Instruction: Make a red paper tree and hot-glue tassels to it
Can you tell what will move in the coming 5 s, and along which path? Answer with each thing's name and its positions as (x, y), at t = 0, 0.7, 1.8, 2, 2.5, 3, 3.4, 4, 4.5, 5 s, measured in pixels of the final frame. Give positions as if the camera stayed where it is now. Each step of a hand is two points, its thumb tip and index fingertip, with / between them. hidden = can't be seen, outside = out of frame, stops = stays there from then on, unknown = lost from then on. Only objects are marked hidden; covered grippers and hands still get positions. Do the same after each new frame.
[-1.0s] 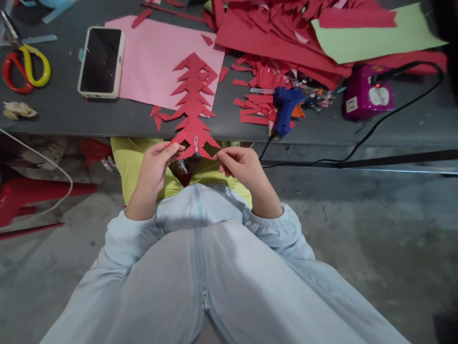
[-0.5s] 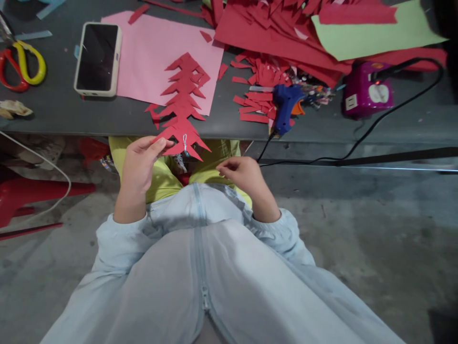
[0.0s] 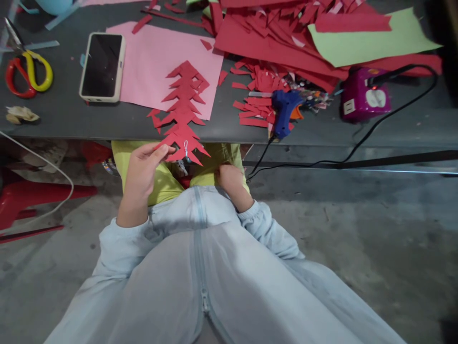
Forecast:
red paper tree with light blue tassel: (184, 111) (181, 114) (177, 121) (179, 129) (175, 129) (129, 55) (148, 1) (193, 93) (190, 95) (189, 95)
left hand: (169, 145)/(168, 150) (166, 151)/(165, 157) (163, 161)/(164, 165) (166, 166)/(168, 172) (154, 154)/(154, 162) (79, 31)/(69, 35) outside (151, 111)/(146, 118) (169, 65)/(172, 55) (174, 66)/(183, 46)
right hand: (219, 171)/(220, 173) (198, 156)/(197, 159) (207, 152)/(209, 159) (209, 139)/(208, 142) (203, 112)/(195, 108) (220, 109)/(208, 98) (228, 117)/(218, 114) (220, 138)/(229, 156) (202, 177)/(205, 183) (193, 174)/(205, 178)

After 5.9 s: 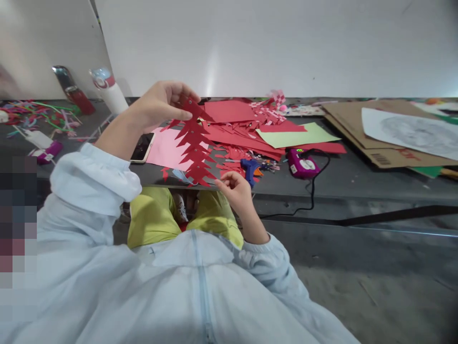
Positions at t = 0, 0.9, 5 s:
red paper tree with light blue tassel: (195, 143) (175, 154) hidden
left hand: (192, 120)/(197, 103) (175, 134)/(177, 108) unknown
right hand: (215, 179)/(221, 181) (202, 200)/(202, 184) (201, 183)/(204, 174)

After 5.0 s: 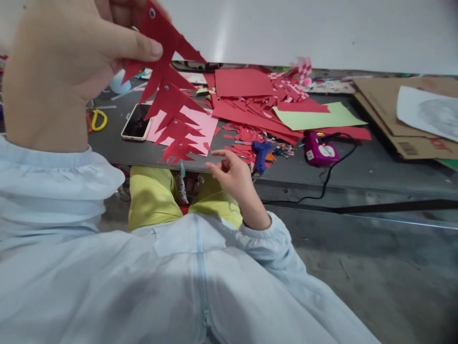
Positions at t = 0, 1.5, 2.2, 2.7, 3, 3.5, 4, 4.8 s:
red paper tree with light blue tassel: hidden (174, 102) (146, 9) (165, 15) (184, 115) (188, 143) stops
right hand: (206, 165)/(209, 156) (189, 158)/(194, 148) (192, 108)/(194, 96) (216, 113)/(214, 109) (221, 139)/(218, 139) (214, 145)/(205, 142) (200, 140)/(190, 136) (201, 137)/(192, 136)

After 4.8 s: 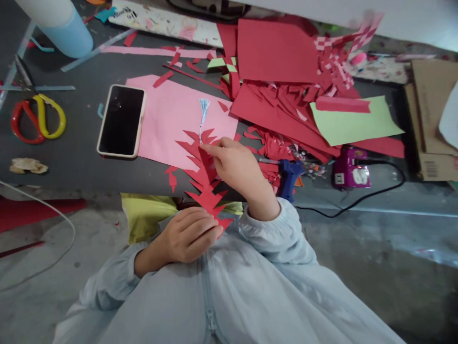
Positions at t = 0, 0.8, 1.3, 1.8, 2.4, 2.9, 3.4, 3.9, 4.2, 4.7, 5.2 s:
red paper tree with light blue tassel: (205, 178) (205, 179) (205, 179) (206, 183) (219, 173) (225, 181) (225, 186) (221, 167) (218, 162) (216, 154) (219, 153)
left hand: (216, 233)/(221, 232) (214, 235)/(220, 233) (215, 236)/(219, 235) (217, 238)/(223, 235) (209, 196)/(227, 197) (246, 230)/(250, 228) (249, 229)/(256, 230) (227, 222)/(238, 220) (215, 202)/(224, 193) (221, 184)/(225, 176) (224, 184)/(229, 176)
right hand: (219, 154)/(202, 146) (221, 154)/(203, 146) (219, 156)/(201, 149) (225, 161)/(207, 154) (247, 168)/(240, 172) (253, 183)/(243, 200) (239, 204)/(245, 208) (235, 174)/(241, 183) (256, 177)/(254, 174) (280, 177)/(291, 183) (279, 179)/(293, 181)

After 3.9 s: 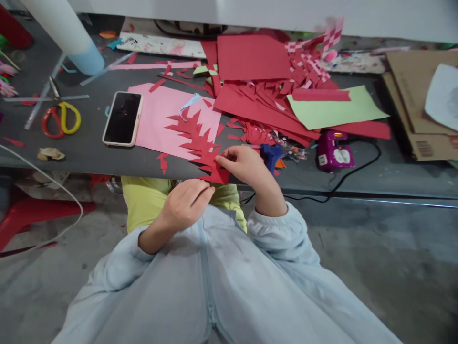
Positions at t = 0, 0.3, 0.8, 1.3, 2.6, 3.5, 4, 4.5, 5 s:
red paper tree with light blue tassel: (201, 149) (199, 145) (199, 140) (199, 138) (198, 147) stops
blue hot glue gun: (271, 155) (271, 155) (273, 153) (272, 153) (222, 121) (219, 116) (222, 113) (210, 115) (209, 115)
left hand: (206, 193)/(214, 191) (198, 180)/(207, 173) (204, 166)/(209, 160) (205, 163)/(210, 158) (175, 137)/(182, 132) (180, 129)/(184, 126) (184, 122)/(183, 126) (180, 119)/(183, 123) (180, 119)/(183, 124)
right hand: (217, 158)/(223, 165) (237, 159)/(237, 159) (262, 161)/(275, 168) (262, 163)/(277, 166) (218, 132)/(224, 144) (213, 132)/(221, 140) (217, 130)/(226, 138) (208, 131)/(215, 137) (205, 130)/(216, 139)

